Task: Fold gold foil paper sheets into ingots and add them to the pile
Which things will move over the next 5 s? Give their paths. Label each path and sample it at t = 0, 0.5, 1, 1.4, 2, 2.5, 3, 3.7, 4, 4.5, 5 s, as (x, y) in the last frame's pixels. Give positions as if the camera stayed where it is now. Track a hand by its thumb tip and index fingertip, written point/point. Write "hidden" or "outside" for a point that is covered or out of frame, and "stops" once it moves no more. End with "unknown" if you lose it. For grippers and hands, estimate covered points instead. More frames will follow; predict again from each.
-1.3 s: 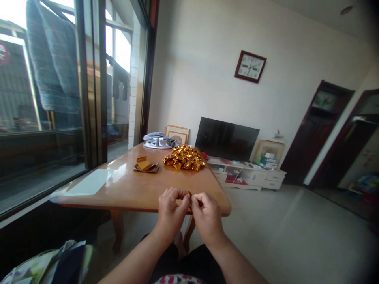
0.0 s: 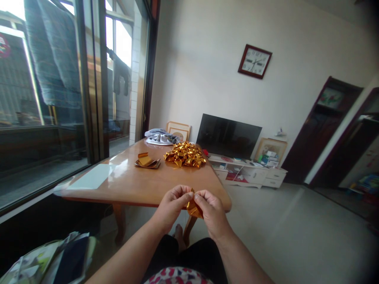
gold foil paper ingot: (194, 207) (191, 210) (187, 203) (188, 195) (192, 194) (195, 192) (195, 192) (196, 193) stops
left hand: (193, 193)/(193, 195) (189, 192)/(186, 200) (183, 187)/(180, 198) (181, 183)/(179, 191) (186, 187)/(184, 194) (186, 188)/(185, 194) (186, 190)/(186, 195) (188, 199)/(190, 199) (188, 200)/(190, 200) (189, 203)/(192, 203) (190, 202)/(192, 199)
right hand: (197, 195)/(195, 200) (193, 199)/(192, 204) (195, 198)/(193, 205) (201, 197)/(200, 204) (204, 198)/(201, 200) (201, 197)/(201, 191) (205, 196)/(205, 191) (201, 196)/(205, 191) (201, 197)/(205, 190) (204, 198)/(204, 194) (204, 197)/(205, 196)

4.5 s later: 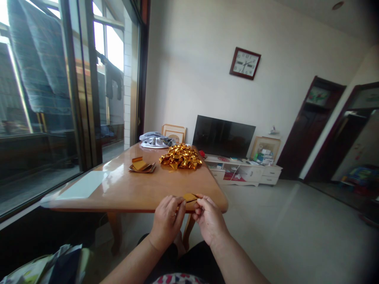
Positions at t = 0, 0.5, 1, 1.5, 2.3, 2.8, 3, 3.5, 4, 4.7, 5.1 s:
gold foil paper ingot: (190, 198) (191, 198) (190, 196) (189, 198) (188, 199) (186, 203) (186, 204) (187, 206) (187, 206) (181, 205) (177, 206)
left hand: (183, 206)/(186, 206) (184, 206)/(186, 202) (183, 202)/(181, 197) (185, 203)/(182, 198) (182, 203)/(182, 199) (182, 207)/(184, 201) (182, 209)/(184, 202) (182, 210)/(186, 203) (183, 210)/(186, 205) (176, 207)/(178, 209) (172, 208)/(175, 211)
right hand: (198, 201)/(199, 196) (199, 199)/(199, 198) (196, 199)/(197, 197) (197, 200)/(202, 198) (195, 203)/(197, 199) (194, 205)/(192, 201) (193, 206)/(191, 202) (193, 207)/(190, 203) (194, 207)/(190, 204) (190, 204)/(190, 207) (185, 205)/(183, 209)

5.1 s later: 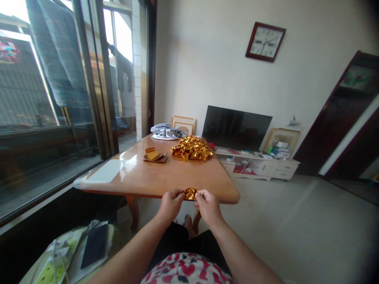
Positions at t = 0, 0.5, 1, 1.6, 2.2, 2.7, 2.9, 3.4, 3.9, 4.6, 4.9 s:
gold foil paper ingot: (190, 194) (188, 196) (191, 202) (190, 200) (190, 197) (191, 195) (190, 196) (190, 196) (190, 196) (194, 201) (194, 201)
left hand: (186, 195)/(188, 198) (182, 193)/(183, 198) (185, 195)/(186, 194) (185, 201)/(183, 208) (185, 198)/(182, 205) (190, 200)/(186, 207) (189, 201)/(185, 207) (188, 199)/(184, 206) (189, 200)/(186, 206) (190, 204)/(187, 210) (186, 200)/(185, 204)
right hand: (197, 194)/(195, 197) (196, 193)/(194, 195) (195, 194)/(194, 199) (195, 193)/(194, 196) (197, 192)/(196, 197) (198, 194)/(198, 200) (197, 193)/(198, 199) (197, 194)/(198, 199) (198, 199)/(201, 203) stops

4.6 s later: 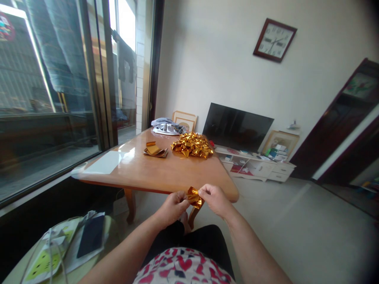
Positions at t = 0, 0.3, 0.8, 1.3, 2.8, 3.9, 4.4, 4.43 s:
gold foil paper ingot: (194, 197) (194, 197) (194, 196) (191, 194) (187, 184) (191, 191) stops
left hand: (191, 201)/(187, 206) (187, 196)/(185, 200) (187, 193)/(186, 198) (185, 192)/(184, 196) (188, 190)/(185, 195) stops
right hand: (200, 192)/(201, 197) (200, 193)/(202, 198) (199, 191)/(201, 195) (199, 199)/(202, 202) (190, 189)/(190, 196) (199, 193)/(196, 196) (199, 190)/(195, 192) (200, 189)/(195, 192)

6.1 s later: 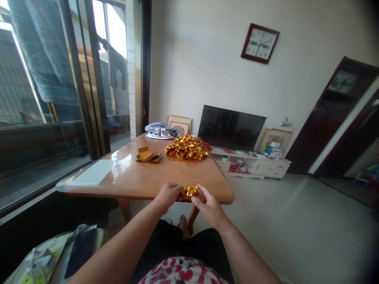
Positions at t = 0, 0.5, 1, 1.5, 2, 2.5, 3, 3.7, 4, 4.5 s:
gold foil paper ingot: (189, 192) (194, 176) (196, 164) (192, 159) (187, 159) (187, 160) (186, 160) (186, 161) (190, 157) (186, 156)
left hand: (185, 188)/(185, 194) (186, 171)/(189, 174) (189, 164)/(189, 163) (188, 156)/(188, 161) (184, 160)/(185, 162) (183, 160)/(183, 164) (182, 162)/(182, 165) (183, 159)/(182, 164) (187, 162)/(187, 155) (187, 160)/(188, 155)
right hand: (194, 198)/(195, 186) (200, 175)/(195, 175) (199, 165)/(198, 165) (192, 160)/(191, 157) (189, 161)/(190, 155) (187, 162)/(189, 156) (189, 163)/(190, 158) (191, 160)/(192, 164) (194, 157)/(195, 161) (192, 155)/(193, 158)

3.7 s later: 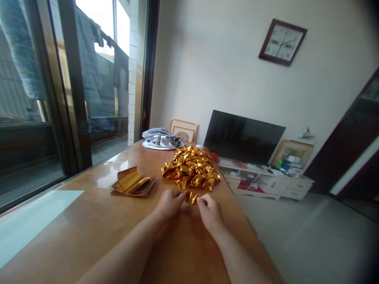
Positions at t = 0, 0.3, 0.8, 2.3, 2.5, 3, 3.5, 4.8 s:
gold foil paper ingot: (191, 198) (198, 193) (193, 194) (201, 170) (201, 168) (199, 167) hidden hidden
left hand: (187, 195)/(185, 202) (194, 207)/(193, 188) (193, 206)/(196, 192) (174, 184)/(174, 183) (174, 184)/(174, 184) (173, 183)/(173, 183) (174, 182)/(173, 183) (139, 163)/(138, 165)
right hand: (200, 198)/(200, 205) (205, 194)/(206, 200) (202, 192)/(203, 198) (200, 171)/(204, 178) (201, 169)/(203, 175) (200, 169)/(201, 174) (202, 174)/(203, 182) (194, 204)/(199, 211)

